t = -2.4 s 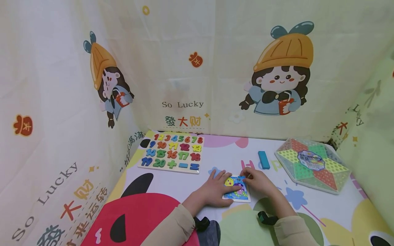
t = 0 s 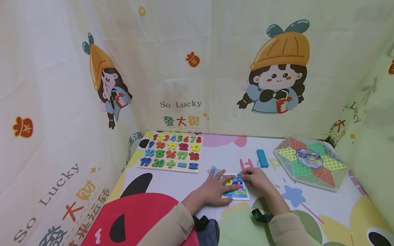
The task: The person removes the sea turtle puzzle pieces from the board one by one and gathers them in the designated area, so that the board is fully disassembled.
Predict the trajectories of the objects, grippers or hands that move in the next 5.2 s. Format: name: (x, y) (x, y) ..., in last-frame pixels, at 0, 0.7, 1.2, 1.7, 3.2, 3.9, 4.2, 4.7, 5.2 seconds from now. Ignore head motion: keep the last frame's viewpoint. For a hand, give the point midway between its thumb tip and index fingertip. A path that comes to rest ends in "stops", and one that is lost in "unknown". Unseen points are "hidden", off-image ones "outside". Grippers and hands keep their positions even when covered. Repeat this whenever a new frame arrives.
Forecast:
blue corner puzzle piece: (240, 177) (241, 177) (252, 172) (267, 171) hidden (273, 174) stops
right hand: (242, 178) (242, 177) (253, 169) (271, 170) (256, 172) (238, 182) stops

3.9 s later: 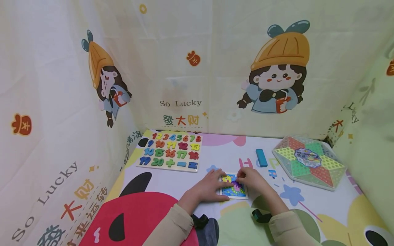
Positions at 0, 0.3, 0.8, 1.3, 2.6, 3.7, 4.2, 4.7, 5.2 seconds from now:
blue and yellow edge puzzle piece: (233, 178) (234, 178) (234, 177) (234, 178) (241, 170) (256, 171) stops
right hand: (238, 181) (237, 181) (237, 181) (237, 181) (247, 171) (263, 173) (257, 172) (232, 179) (229, 179)

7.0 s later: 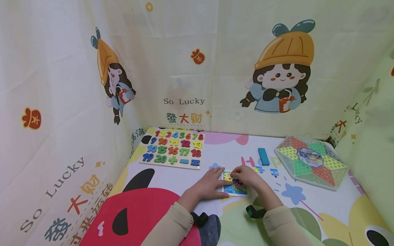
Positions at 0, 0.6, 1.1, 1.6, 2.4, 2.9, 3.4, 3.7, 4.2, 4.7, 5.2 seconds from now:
yellow turtle head puzzle piece: (228, 176) (228, 176) (228, 176) (230, 173) (246, 165) stops
right hand: (232, 177) (230, 175) (229, 173) (233, 169) (250, 163) (251, 166) (244, 179) (244, 185) (244, 185) (244, 182) (245, 180)

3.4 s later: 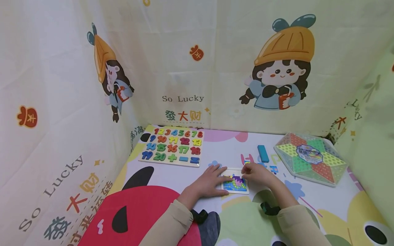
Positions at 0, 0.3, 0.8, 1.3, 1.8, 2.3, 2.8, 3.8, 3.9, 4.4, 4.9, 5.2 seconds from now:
purple and blue puzzle piece: (241, 181) (241, 181) (241, 180) (240, 179) (239, 179) (239, 178) (239, 177) (266, 176) (269, 177) (277, 178) stops
right hand: (244, 177) (243, 183) (243, 183) (244, 180) (244, 178) (245, 176) (245, 176) (270, 175) (273, 176) (282, 177) (281, 177) (275, 175)

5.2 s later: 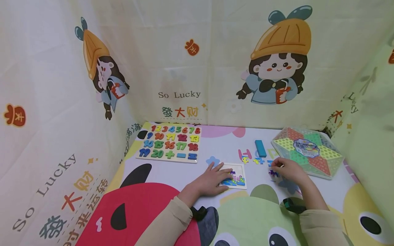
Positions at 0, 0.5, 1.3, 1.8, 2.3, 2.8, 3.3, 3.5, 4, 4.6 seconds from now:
purple and yellow puzzle piece: (233, 175) (233, 175) (233, 175) (231, 174) (229, 174) (230, 173) (232, 172) (237, 170) (257, 169) (261, 172)
right hand: (273, 170) (243, 179) (238, 183) (232, 175) (232, 175) (233, 172) (234, 171) (238, 168) (258, 166) (263, 170)

